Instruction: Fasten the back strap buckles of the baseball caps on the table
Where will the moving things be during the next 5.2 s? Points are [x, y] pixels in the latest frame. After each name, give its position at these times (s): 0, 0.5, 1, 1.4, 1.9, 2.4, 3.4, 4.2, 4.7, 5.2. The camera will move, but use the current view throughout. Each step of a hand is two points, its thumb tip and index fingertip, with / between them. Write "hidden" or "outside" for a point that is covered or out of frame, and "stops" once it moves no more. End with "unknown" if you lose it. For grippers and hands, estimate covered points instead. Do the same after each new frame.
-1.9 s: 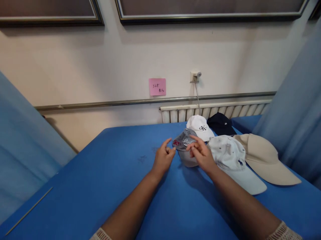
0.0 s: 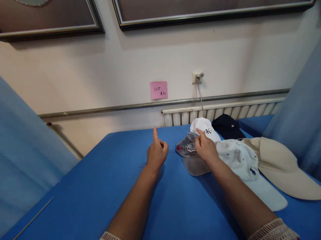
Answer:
gray denim cap with white lettering: [191, 153] [193, 149] [175, 158] [182, 156] [184, 156] [185, 156] [184, 157] [183, 158] [182, 164] [176, 161]
left hand: [165, 144]/[155, 128] [169, 167]/[169, 160] [160, 158]/[162, 157] [165, 156]/[175, 159] [177, 168]/[179, 164] [179, 171]/[183, 169] [177, 169]/[181, 166] [170, 165]/[171, 166] [163, 157]/[164, 164] [165, 160]/[163, 155]
right hand: [197, 140]/[196, 129] [190, 153]/[190, 153] [194, 157]/[187, 154] [174, 171]/[170, 166] [180, 166]/[181, 166] [181, 167]/[183, 169] [180, 168]/[183, 170] [179, 170]/[179, 171] [191, 157]/[189, 154] unknown

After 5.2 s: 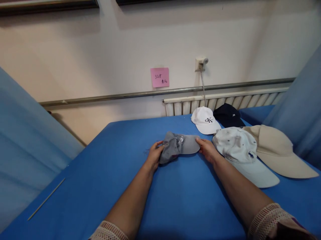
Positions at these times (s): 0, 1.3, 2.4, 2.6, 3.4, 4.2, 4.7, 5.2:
gray denim cap with white lettering: [178, 146] [138, 146] stops
pale blue polo cap: [242, 155] [247, 154] [208, 152] stops
left hand: [167, 146]/[164, 142] [122, 149]/[122, 147] [184, 162]/[184, 152] [183, 161]/[185, 155] [180, 162]/[180, 157] [188, 172]/[185, 166] [180, 155]/[180, 155] [176, 155]/[174, 149]

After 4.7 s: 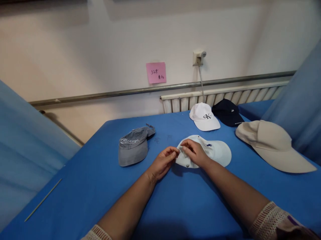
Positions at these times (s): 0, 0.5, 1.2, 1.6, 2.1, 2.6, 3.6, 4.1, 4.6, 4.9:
pale blue polo cap: [205, 151] [204, 151] [203, 152] [202, 152] [202, 152] [202, 152] [186, 175] [185, 156] [181, 139] [133, 127]
left hand: [176, 153]/[177, 154] [173, 153]/[171, 148] [176, 153]/[180, 154] [177, 155]/[176, 157] [172, 152]/[172, 152] [167, 148]/[166, 149] [164, 148]/[160, 142] [152, 140]/[155, 138] [171, 152]/[170, 143] [126, 138]/[125, 134]
right hand: [184, 149]/[181, 147] [178, 160]/[172, 155] [178, 151]/[179, 150] [175, 157]/[177, 155] [177, 153]/[179, 151] [177, 152]/[179, 150] [187, 162]/[186, 159] [193, 137]/[192, 141] [202, 133]/[202, 133] [191, 141]/[192, 140]

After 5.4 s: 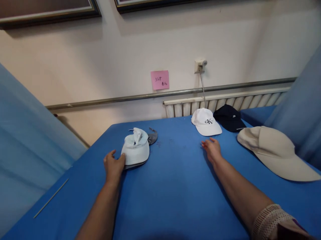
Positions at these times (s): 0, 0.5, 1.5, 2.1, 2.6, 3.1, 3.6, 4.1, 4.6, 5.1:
white CK cap: [206, 121] [203, 121] [189, 143] [188, 143] [188, 142] [186, 149] [188, 130] [169, 134] [135, 144] [135, 143]
left hand: [125, 153]/[118, 150] [180, 158]/[181, 154] [176, 154]/[174, 160] [177, 154]/[176, 157] [168, 154]/[170, 155] [162, 151]/[162, 145] [159, 146]/[151, 139] [167, 147]/[165, 144] [125, 162]/[124, 162] [169, 157]/[169, 155]
right hand: [204, 140]/[209, 137] [212, 133]/[214, 131] [184, 158]/[179, 154] [183, 156]/[178, 155] [184, 152]/[179, 151] [206, 138]/[208, 136] [207, 138]/[205, 135] [182, 153]/[183, 154] [181, 156]/[182, 155] [238, 144]/[241, 145]

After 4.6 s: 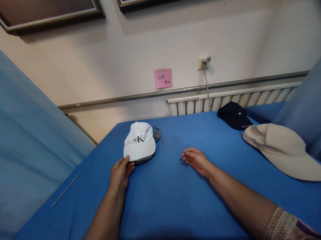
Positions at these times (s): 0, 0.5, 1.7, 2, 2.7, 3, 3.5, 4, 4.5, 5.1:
beige cap: [282, 149] [282, 149] [273, 145] [264, 144] [202, 142] stops
left hand: [130, 158]/[129, 158] [172, 154]/[172, 152] [193, 164]/[195, 164] [192, 164]/[195, 163] [186, 160]/[186, 158] [188, 161]/[186, 160] [189, 163]/[187, 161] [186, 156]/[184, 157] [182, 150]/[182, 149] [189, 158]/[186, 158]
right hand: [184, 153]/[185, 152] [243, 141]/[246, 142] [236, 143]/[239, 140] [234, 144]/[232, 142] [188, 154]/[189, 152] [190, 155]/[189, 153] [189, 161]/[187, 158] [187, 160]/[185, 155] [188, 156]/[187, 152] [189, 159]/[184, 153]

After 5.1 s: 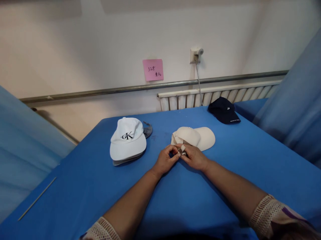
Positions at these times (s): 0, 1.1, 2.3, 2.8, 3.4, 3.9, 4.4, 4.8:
beige cap: [193, 138] [186, 142] [161, 122] [127, 136] stops
dark navy cap: [224, 110] [224, 110] [224, 110] [224, 110] [224, 110] [213, 109] [184, 138] [185, 138]
left hand: [180, 154]/[178, 154] [167, 146]/[159, 139] [158, 138]/[156, 137] [116, 154]/[116, 153] [181, 154]/[180, 153] [184, 146]/[182, 145] [171, 142]/[171, 140] [166, 142]/[167, 142]
right hand: [181, 155]/[176, 149] [205, 132]/[208, 130] [181, 151]/[178, 149] [184, 148]/[183, 146] [228, 123]/[232, 119] [226, 121]/[229, 119] [209, 128]/[210, 126] [173, 157]/[169, 147]

